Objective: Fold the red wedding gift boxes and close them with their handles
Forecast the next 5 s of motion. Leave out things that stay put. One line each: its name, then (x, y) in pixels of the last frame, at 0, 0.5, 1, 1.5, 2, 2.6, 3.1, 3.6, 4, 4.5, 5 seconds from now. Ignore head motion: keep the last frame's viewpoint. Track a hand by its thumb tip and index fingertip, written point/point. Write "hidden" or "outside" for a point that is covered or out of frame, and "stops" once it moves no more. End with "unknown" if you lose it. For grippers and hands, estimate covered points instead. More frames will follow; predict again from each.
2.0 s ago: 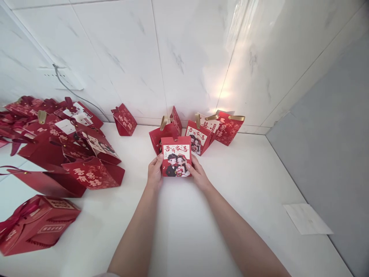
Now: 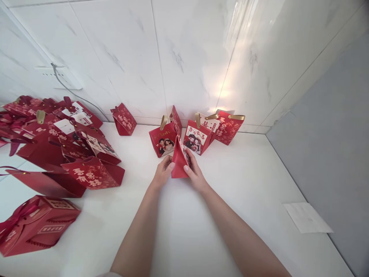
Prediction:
red gift box with cartoon couple and red ribbon handle: (180, 160) (182, 158) (181, 158) (185, 161) (187, 162) (181, 166) (193, 177) (194, 180) (195, 183) (192, 176) (194, 178)
left hand: (174, 162)/(177, 163) (177, 163)/(178, 161) (160, 156)/(185, 156) (164, 156)/(192, 160) (168, 157)/(194, 160) (172, 160)/(169, 149) (187, 175)/(190, 164) (189, 177)/(191, 166) (189, 178)/(192, 167) (185, 168)/(186, 158) (190, 178)/(189, 162)
right hand: (185, 166)/(188, 148) (188, 163)/(189, 148) (205, 155)/(196, 146) (202, 154)/(194, 149) (205, 154)/(196, 153) (207, 158)/(207, 150) (210, 149)/(201, 140) (217, 172)/(209, 168) (221, 174)/(214, 175) (212, 170)/(208, 169) (214, 174)/(217, 176)

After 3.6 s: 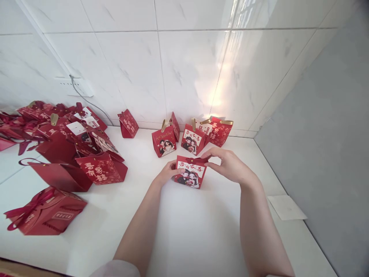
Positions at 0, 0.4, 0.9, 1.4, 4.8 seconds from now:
left hand: (185, 170)/(188, 163) (186, 171)/(188, 164) (182, 163)/(183, 156) (187, 172)/(186, 160) unknown
right hand: (207, 163)/(201, 160) (211, 164)/(205, 165) (204, 161)/(201, 161) (205, 165)/(208, 167) (185, 201)/(186, 201)

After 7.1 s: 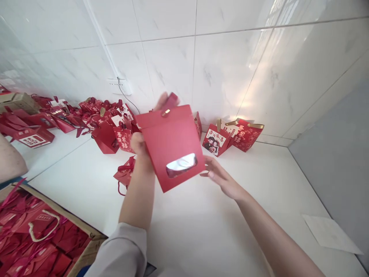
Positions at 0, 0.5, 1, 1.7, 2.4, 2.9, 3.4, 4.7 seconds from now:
plain red gift box with clear window: (172, 148) (202, 146) (205, 160) (201, 168) (204, 169) (203, 169) (201, 167) (204, 170)
left hand: (153, 131)/(168, 101) (181, 127)/(190, 129) (197, 144)/(197, 145) (201, 158)/(202, 159) (205, 153)/(196, 159) (204, 152)/(191, 154) (203, 150)/(190, 154) (206, 161)/(200, 163)
right hand: (208, 172)/(200, 159) (215, 153)/(214, 137) (217, 155)/(210, 149) (215, 160)/(211, 158) (215, 159)/(206, 159) (214, 160)/(206, 160) (212, 160)/(205, 158) (209, 160)/(211, 164)

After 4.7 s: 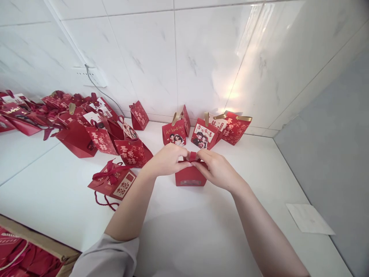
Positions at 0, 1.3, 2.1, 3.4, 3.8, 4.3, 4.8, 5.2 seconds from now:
plain red gift box with clear window: (191, 172) (191, 173) (191, 164) (188, 145) stops
left hand: (193, 163)/(187, 166) (191, 163)/(188, 166) (181, 167)/(183, 159) (178, 148)/(180, 145) (175, 149)/(178, 146) (177, 148)/(179, 150) stops
right hand: (196, 163)/(198, 166) (196, 162)/(198, 168) (197, 160)/(197, 149) (201, 154)/(196, 148) stops

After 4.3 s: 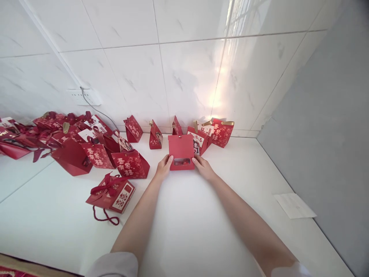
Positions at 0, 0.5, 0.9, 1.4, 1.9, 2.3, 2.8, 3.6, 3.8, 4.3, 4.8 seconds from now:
plain red gift box with clear window: (181, 152) (182, 152) (181, 152) (181, 152) (180, 152) (166, 144) (173, 148) (183, 153) stops
left hand: (172, 156)/(175, 157) (172, 155)/(175, 156) (172, 155)/(175, 157) (172, 155)/(175, 156) (170, 156)/(172, 154) (156, 154)/(162, 148) (164, 156)/(166, 149) (172, 154)/(176, 155) stops

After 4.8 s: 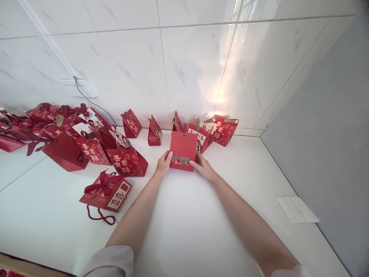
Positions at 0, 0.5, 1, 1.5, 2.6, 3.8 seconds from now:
plain red gift box with clear window: (183, 152) (183, 151) (183, 152) (183, 152) (172, 150) (164, 148)
left hand: (171, 152)/(176, 153) (171, 152)/(176, 153) (171, 152)/(176, 153) (171, 152)/(176, 153) (160, 151)/(169, 149) (161, 153)/(172, 150)
right hand: (190, 161)/(190, 152) (190, 162)/(190, 152) (191, 161)/(190, 152) (190, 161)/(190, 152) (195, 157)/(187, 157) (193, 158)/(186, 163)

